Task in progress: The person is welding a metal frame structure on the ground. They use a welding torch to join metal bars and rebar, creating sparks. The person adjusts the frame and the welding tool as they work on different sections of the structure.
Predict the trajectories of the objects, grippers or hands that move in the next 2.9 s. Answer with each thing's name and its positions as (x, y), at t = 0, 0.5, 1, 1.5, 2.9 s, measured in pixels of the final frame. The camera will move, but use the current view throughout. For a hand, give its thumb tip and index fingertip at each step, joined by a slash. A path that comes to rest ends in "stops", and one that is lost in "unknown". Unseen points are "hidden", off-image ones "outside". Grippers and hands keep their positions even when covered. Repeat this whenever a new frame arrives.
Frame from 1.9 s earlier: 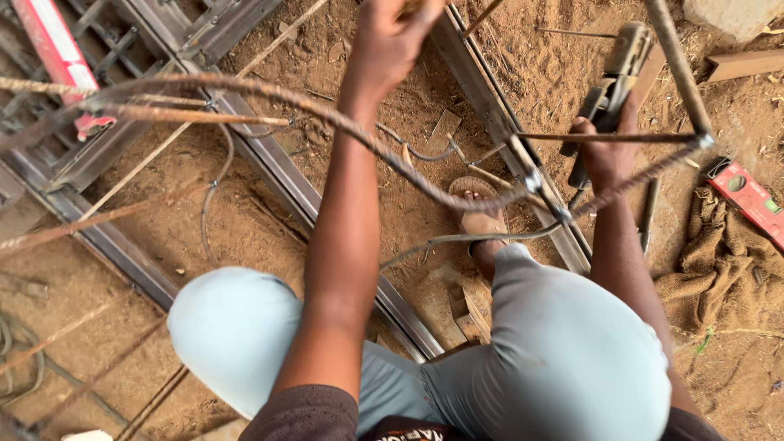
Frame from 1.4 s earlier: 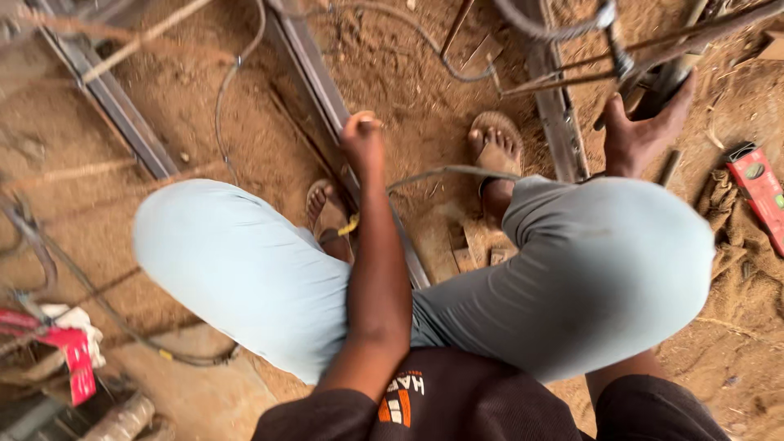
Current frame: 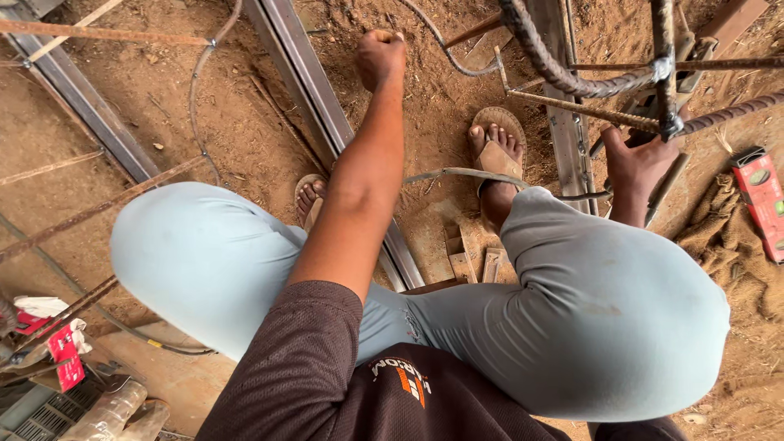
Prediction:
welding electrode holder: (662, 88) (665, 100) (657, 113) (654, 112) outside
short thin metal rod: (390, 36) (385, 44) (369, 63) (352, 83) hidden
left hand: (396, 42)/(394, 45) (397, 47)/(393, 50) (389, 37)/(374, 39) (353, 71)/(348, 64) unknown
right hand: (614, 138)/(677, 110) (610, 136)/(684, 118) (604, 132)/(683, 109) (607, 137)/(683, 113) outside

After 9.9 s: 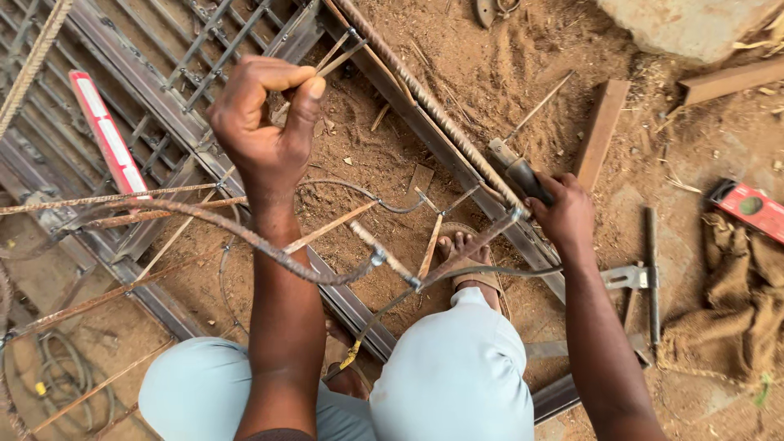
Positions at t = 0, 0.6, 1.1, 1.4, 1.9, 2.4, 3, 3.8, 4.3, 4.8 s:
welding electrode holder: (523, 175) (523, 172) (528, 191) (528, 191) (528, 191) (528, 191) (528, 191) (528, 191) hidden hidden
short thin metal rod: (328, 66) (314, 77) (335, 69) (321, 75) (337, 66) (357, 72) (338, 96) (315, 125) (297, 115) (316, 97)
left hand: (313, 77)/(305, 83) (307, 82)/(290, 89) (312, 80)/(312, 81) (307, 87)/(306, 82) (317, 73)/(309, 70) (325, 86)/(337, 90) (140, 264)/(172, 264) (323, 95)/(323, 124) (308, 97)/(309, 123) (310, 87)/(310, 122)
right hand: (531, 202)/(539, 174) (529, 197)/(540, 175) (488, 104)/(497, 80) (441, 99)/(465, 88) (504, 80)/(539, 61) (448, 89)/(481, 73) (401, 93)/(427, 92) (394, 80)/(410, 80) (453, 131)/(477, 129) (453, 130)/(482, 125)

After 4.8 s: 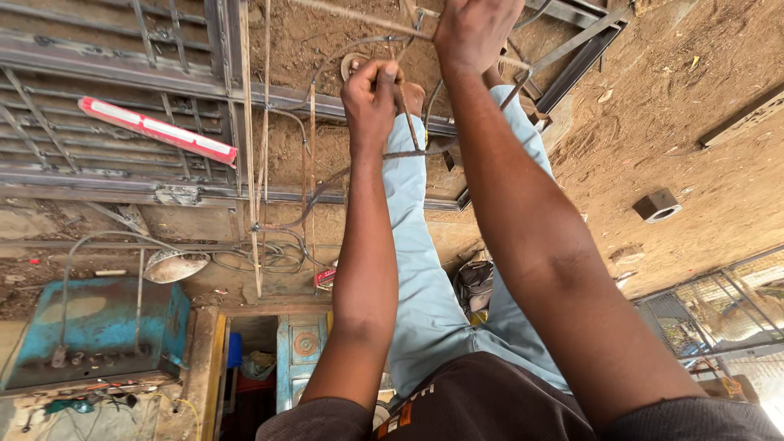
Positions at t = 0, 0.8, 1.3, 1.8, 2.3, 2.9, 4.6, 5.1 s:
left hand: (392, 64)/(398, 79) (388, 63)/(397, 75) (386, 64)/(396, 73) (385, 67)/(395, 79) (377, 65)/(390, 73) (373, 64)/(386, 68) (389, 59)/(394, 70) (396, 61)/(396, 71)
right hand: outside outside outside outside outside outside outside/(465, 0) outside

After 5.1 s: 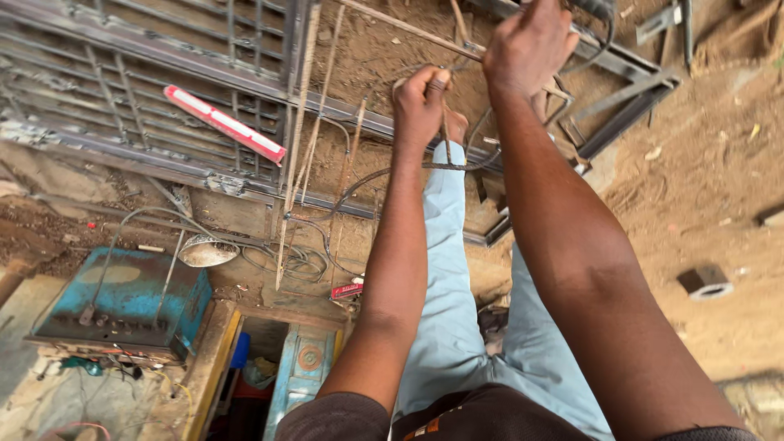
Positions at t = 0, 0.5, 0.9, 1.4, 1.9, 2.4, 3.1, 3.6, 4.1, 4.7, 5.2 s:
welding electrode holder: (590, 6) (590, 6) (590, 6) (590, 6) (590, 6) (590, 6) (590, 6) outside outside outside outside
short thin metal rod: (451, 67) (455, 73) (455, 72) (394, 83) (385, 128) (355, 165) (397, 292) hidden hidden (632, 221) outside
left hand: (446, 73)/(445, 82) (443, 71)/(441, 89) (442, 72)/(444, 89) (388, 91)/(387, 107) (385, 137)/(382, 129) (359, 183)/(357, 167) (403, 282)/(395, 287) (450, 246)/(438, 245) (490, 225)/(476, 221) (650, 231)/(616, 209) outside
right hand: (526, 13)/(529, 3) outside (523, 1)/outside (528, 9)/outside (612, 72)/(615, 63) (625, 266)/(633, 260) (581, 157)/(584, 147) (571, 17)/outside (548, 29)/(559, 14) outside outside

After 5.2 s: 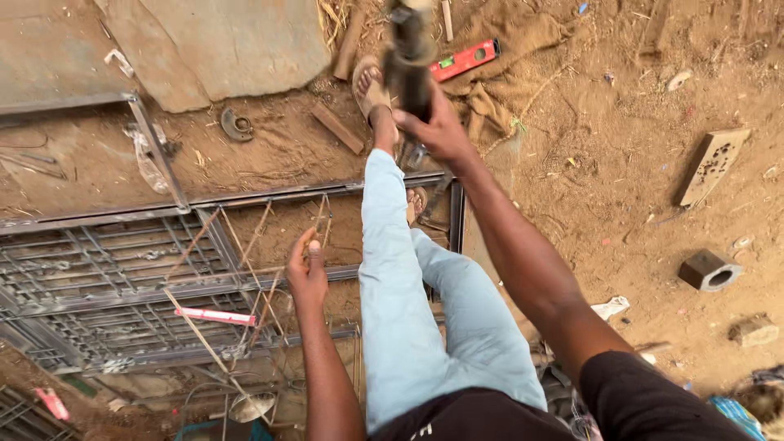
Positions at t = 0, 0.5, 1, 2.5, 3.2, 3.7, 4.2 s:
welding electrode holder: (410, 61) (499, 74) (565, 56) (512, 50) (580, 82) (613, 403) hidden
long thin metal rod: hidden hidden hidden outside (361, 111) (509, 368) outside
left hand: (317, 241)/(312, 229) (360, 108)/(356, 94) outside outside (450, 178)/(457, 173) outside outside
right hand: (396, 115)/(406, 78) (478, 100)/(488, 82) (551, 83)/(551, 68) (526, 66)/(513, 43) (577, 119)/(562, 109) (690, 434)/(629, 423) outside

